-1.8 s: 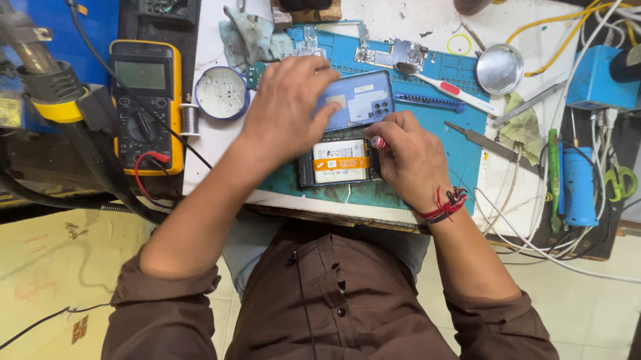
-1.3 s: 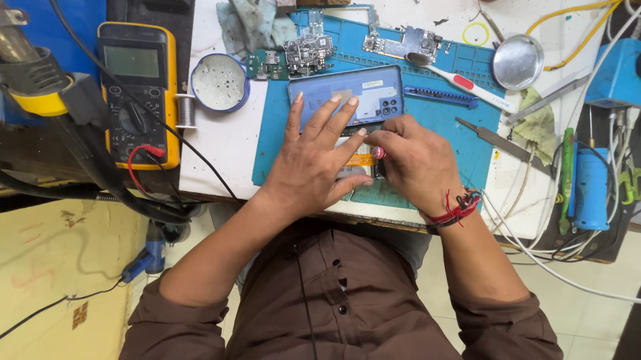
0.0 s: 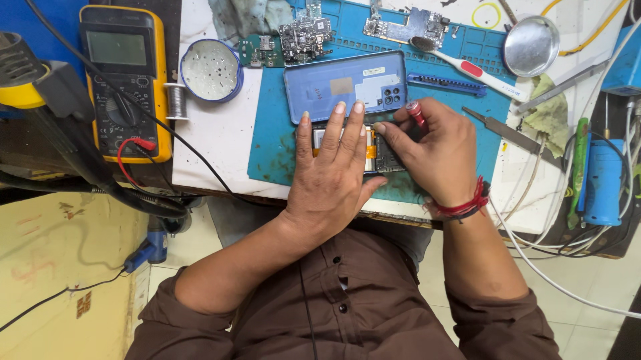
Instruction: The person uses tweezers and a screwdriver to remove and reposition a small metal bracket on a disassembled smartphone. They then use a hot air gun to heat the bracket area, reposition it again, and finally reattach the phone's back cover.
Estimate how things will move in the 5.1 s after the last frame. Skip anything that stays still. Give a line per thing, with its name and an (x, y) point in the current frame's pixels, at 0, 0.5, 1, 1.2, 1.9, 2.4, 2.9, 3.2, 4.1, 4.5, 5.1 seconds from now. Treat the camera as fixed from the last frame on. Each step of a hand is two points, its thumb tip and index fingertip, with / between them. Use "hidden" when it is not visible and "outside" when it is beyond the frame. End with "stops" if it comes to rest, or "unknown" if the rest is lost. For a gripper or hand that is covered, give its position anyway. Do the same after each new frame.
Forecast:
red precision screwdriver: (417, 116) (395, 105) (474, 148) (477, 161) (427, 168) (426, 167) (425, 167) (426, 166) (436, 168) (455, 164) (475, 168)
blue phone back cover: (346, 87) (346, 87) (346, 87) (346, 87) (346, 87) (346, 87) (346, 87) (346, 87) (346, 87) (344, 89) (360, 102)
phone circuit board with silver shields: (306, 37) (306, 37) (306, 37) (306, 37) (306, 37) (306, 37) (306, 37) (306, 37) (306, 37) (306, 37) (318, 33)
left hand: (382, 185)/(361, 129) (381, 182)/(362, 129) (383, 179)/(367, 128) (376, 176)/(358, 124) (372, 174)/(358, 148) (371, 171)/(357, 147) (369, 170)/(356, 148) (369, 170)/(356, 149) (347, 138)/(342, 101) (332, 111)/(330, 38) (347, 104)/(364, 65)
right hand: (381, 126)/(401, 120) (379, 126)/(401, 110) (496, 121)/(465, 120) (488, 149)/(465, 152) (403, 150)/(407, 148) (399, 148)/(404, 147) (400, 147)/(404, 146) (402, 148)/(406, 146) (414, 145)/(420, 144) (438, 140)/(438, 139) (475, 142)/(462, 131)

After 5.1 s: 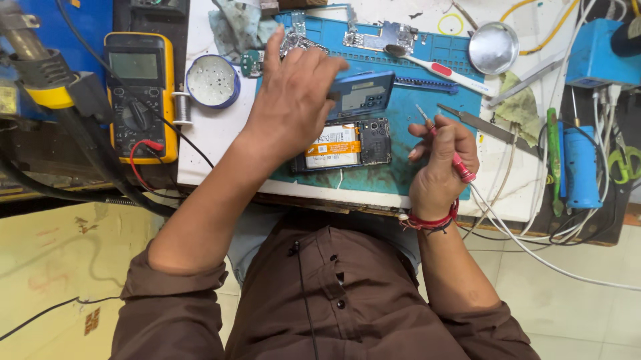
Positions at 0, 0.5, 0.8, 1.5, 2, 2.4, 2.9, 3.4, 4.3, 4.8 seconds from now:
red precision screwdriver: (451, 153) (425, 136) (412, 135) (415, 149) (442, 176) (392, 176) (392, 166) (416, 192) (390, 177) (373, 195)
blue phone back cover: (340, 98) (340, 101) (341, 101) (342, 107) (341, 139) (339, 141) (340, 139) (351, 154) (331, 148) (327, 158)
smartphone body: (340, 145) (340, 145) (340, 145) (340, 145) (340, 145) (338, 144) (339, 143) (351, 160) (330, 154) (326, 162)
left hand: (331, 103)/(342, 66) (334, 99)/(341, 82) (331, 96)/(341, 81) (327, 108)/(343, 93) (336, 163)/(346, 140) (338, 173)/(343, 137) (337, 153)/(344, 125) (337, 171)/(343, 139) (316, 162)/(316, 145) (315, 174)/(311, 151)
right hand: (447, 129)/(436, 122) (418, 119)/(414, 113) (399, 117)/(400, 120) (408, 136)/(408, 129) (424, 154)/(412, 137) (381, 157)/(376, 135) (387, 159)/(379, 132) (368, 167)/(376, 144) (347, 162)/(351, 131) (360, 175)/(343, 150)

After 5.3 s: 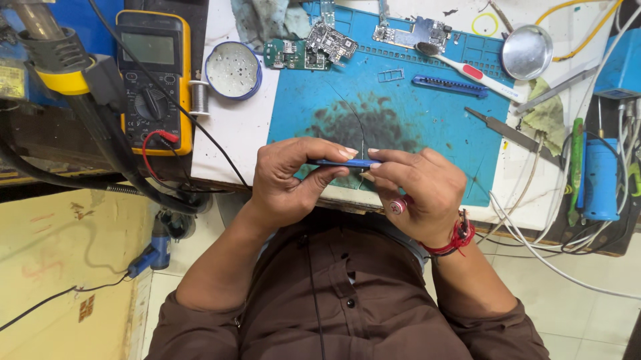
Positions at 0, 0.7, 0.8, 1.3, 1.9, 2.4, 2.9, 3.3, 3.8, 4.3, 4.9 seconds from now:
red precision screwdriver: (398, 205) (398, 207) (398, 207) (402, 208) (423, 185) (440, 175) (426, 213) (443, 217) (435, 210) (400, 200) (405, 187)
blue phone back cover: (349, 162) (356, 164) (356, 164) (358, 166) (363, 143) (364, 137) (365, 164) (394, 175) (378, 171) (338, 151) (373, 154)
smartphone body: (349, 165) (356, 167) (356, 167) (359, 169) (364, 153) (364, 157) (364, 169) (394, 182) (379, 176) (342, 165) (372, 158)
left hand: (346, 169)/(343, 157) (352, 173)/(352, 159) (353, 173)/(352, 160) (356, 175)/(354, 162) (332, 147)/(331, 134) (318, 135)/(318, 125) (385, 185)/(395, 156) (371, 180)/(380, 164) (361, 181)/(367, 157) (322, 165)/(322, 143) (354, 162)/(363, 148)
right hand: (384, 173)/(379, 167) (387, 179)/(383, 169) (387, 178)/(383, 169) (386, 177)/(384, 169) (392, 165)/(410, 134) (404, 165)/(402, 153) (403, 179)/(411, 163) (396, 183)/(408, 162) (384, 180)/(397, 148) (367, 178)/(376, 150) (401, 171)/(387, 146)

